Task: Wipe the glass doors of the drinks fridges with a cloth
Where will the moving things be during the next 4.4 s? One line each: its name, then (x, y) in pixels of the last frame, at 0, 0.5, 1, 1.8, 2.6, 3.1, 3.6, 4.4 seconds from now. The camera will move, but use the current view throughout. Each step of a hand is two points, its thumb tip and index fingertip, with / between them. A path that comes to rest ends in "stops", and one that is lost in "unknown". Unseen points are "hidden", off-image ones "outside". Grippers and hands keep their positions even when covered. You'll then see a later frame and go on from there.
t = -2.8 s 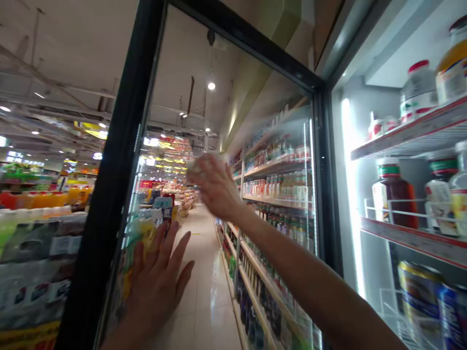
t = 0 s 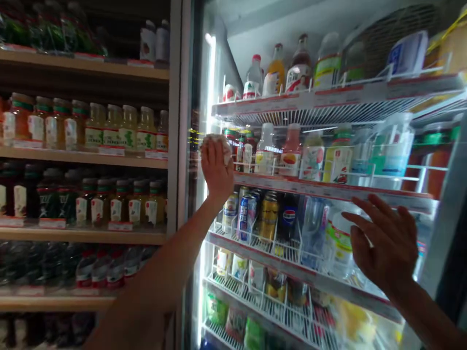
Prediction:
crumpled beige cloth: (215, 149) (276, 213) (196, 166) (253, 204) (300, 193) (359, 226) (327, 217) (294, 230)
left hand: (247, 170)/(241, 149) (255, 208)/(262, 194) (221, 193)/(226, 177) (234, 196)/(244, 186) (225, 216)/(212, 194) (227, 217)/(213, 195) (228, 216)/(213, 194) (225, 233)/(216, 215)
right hand: (353, 229)/(341, 217) (328, 222)/(326, 204) (316, 206)/(315, 196) (321, 209)/(316, 197) (301, 202)/(303, 184) (335, 224)/(345, 204) (298, 222)/(297, 198) (291, 247)/(291, 227)

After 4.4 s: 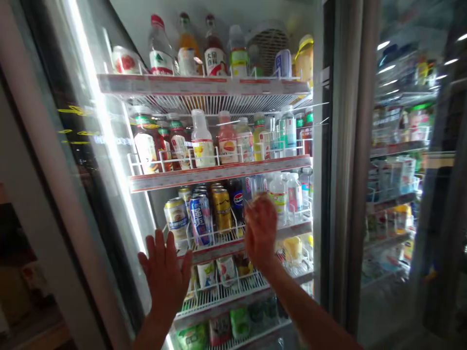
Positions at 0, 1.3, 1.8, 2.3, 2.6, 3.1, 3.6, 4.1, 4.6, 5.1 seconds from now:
crumpled beige cloth: (259, 207) (261, 213) (254, 219) (229, 238) (263, 223) (286, 199) (297, 172) (236, 177) (300, 135) (227, 157)
left hand: (188, 251)/(170, 236) (171, 267)/(158, 251) (168, 262)/(151, 248) (185, 273)/(169, 257) (194, 274)/(173, 259) (204, 257)/(184, 238) (201, 258)/(184, 240) (196, 261)/(183, 244) (190, 201)/(170, 176) (255, 175)/(251, 149)
right hand: (260, 222)/(258, 205) (243, 230)/(241, 211) (244, 233)/(247, 212) (235, 254)/(225, 237) (265, 238)/(261, 219) (276, 215)/(273, 197) (278, 189)/(283, 165) (250, 186)/(240, 167) (283, 152)/(280, 130) (241, 191)/(251, 158)

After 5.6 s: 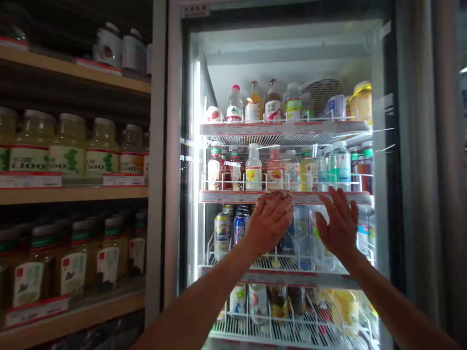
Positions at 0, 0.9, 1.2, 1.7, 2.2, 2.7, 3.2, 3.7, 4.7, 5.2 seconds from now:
crumpled beige cloth: (279, 203) (197, 205) (201, 205) (271, 265) (266, 196) (340, 248) (343, 207) (289, 218) (217, 237) (243, 231)
left hand: (273, 211)/(281, 200) (213, 233)/(221, 219) (215, 238)/(226, 226) (259, 272)/(276, 269) (274, 230)/(287, 220) (336, 261)/(352, 258) (350, 238)/(367, 228) (291, 238)/(306, 228) (220, 262)/(232, 253) (235, 240)/(249, 231)
right hand: (315, 212)/(318, 194) (318, 215)/(319, 196) (319, 215)/(320, 197) (306, 230)/(307, 210) (323, 232)/(326, 212) (379, 247)/(382, 224) (399, 249)/(404, 225) (334, 229)/(336, 207) (274, 254)/(264, 237) (272, 237)/(264, 220)

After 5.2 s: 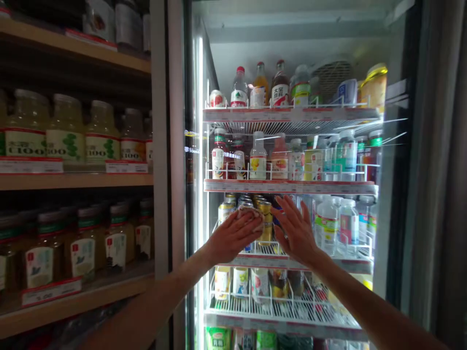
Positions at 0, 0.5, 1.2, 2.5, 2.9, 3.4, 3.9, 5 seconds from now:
crumpled beige cloth: (250, 219) (216, 153) (221, 120) (264, 145) (250, 138) (250, 146) (289, 151) (286, 159)
left hand: (242, 227)/(256, 219) (238, 172)/(239, 155) (246, 138)/(246, 122) (249, 150)/(255, 136) (251, 154)/(258, 140) (251, 178)/(235, 149) (246, 185)/(233, 158) (245, 187)/(234, 161)
right hand: (279, 224)/(271, 208) (301, 201)/(303, 180) (320, 165)/(325, 143) (318, 152)/(320, 132) (321, 153)/(321, 136) (239, 159)/(238, 139) (280, 160)/(282, 147) (286, 177)/(279, 159)

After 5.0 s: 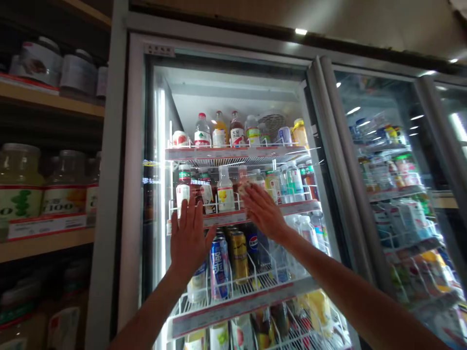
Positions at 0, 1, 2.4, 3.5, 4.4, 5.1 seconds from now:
crumpled beige cloth: (250, 193) (275, 191) (238, 243) (266, 270) (306, 286) (246, 329)
left hand: (215, 224)/(201, 201) (223, 244)/(216, 222) (223, 282)/(214, 259) (234, 307)/(226, 283) (238, 336)/(234, 309) outside
right hand: (252, 208)/(243, 193) (283, 199)/(273, 190) (255, 249)/(244, 234) (282, 279)/(272, 261) (293, 304)/(289, 284) outside/(231, 327)

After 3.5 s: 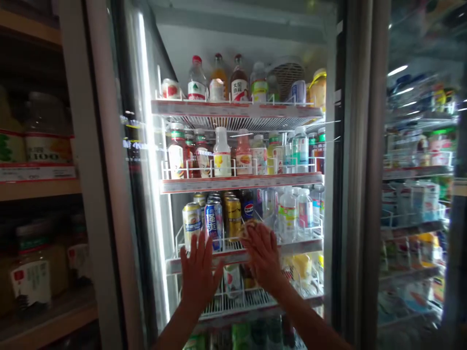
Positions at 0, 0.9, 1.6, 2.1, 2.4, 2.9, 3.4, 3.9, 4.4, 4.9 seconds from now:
crumpled beige cloth: (254, 232) (291, 249) (230, 275) (227, 275) (228, 275) (224, 276) (289, 243) (299, 238) (268, 275) (201, 292)
left hand: (220, 258)/(212, 240) (222, 279)/(219, 260) (193, 306)/(198, 286) (190, 309)/(194, 291) (189, 310)/(193, 290) (188, 304)/(188, 285) (183, 290)/(184, 277) (180, 292)/(183, 276) (194, 294)/(188, 283) (203, 310)/(182, 302)
right hand: (268, 241)/(260, 225) (276, 262)/(275, 246) (220, 292)/(217, 273) (221, 286)/(218, 269) (228, 284)/(222, 268) (227, 288)/(217, 274) (284, 263)/(275, 251) (292, 254)/(285, 242) (261, 293)/(251, 281) (212, 291)/(201, 284)

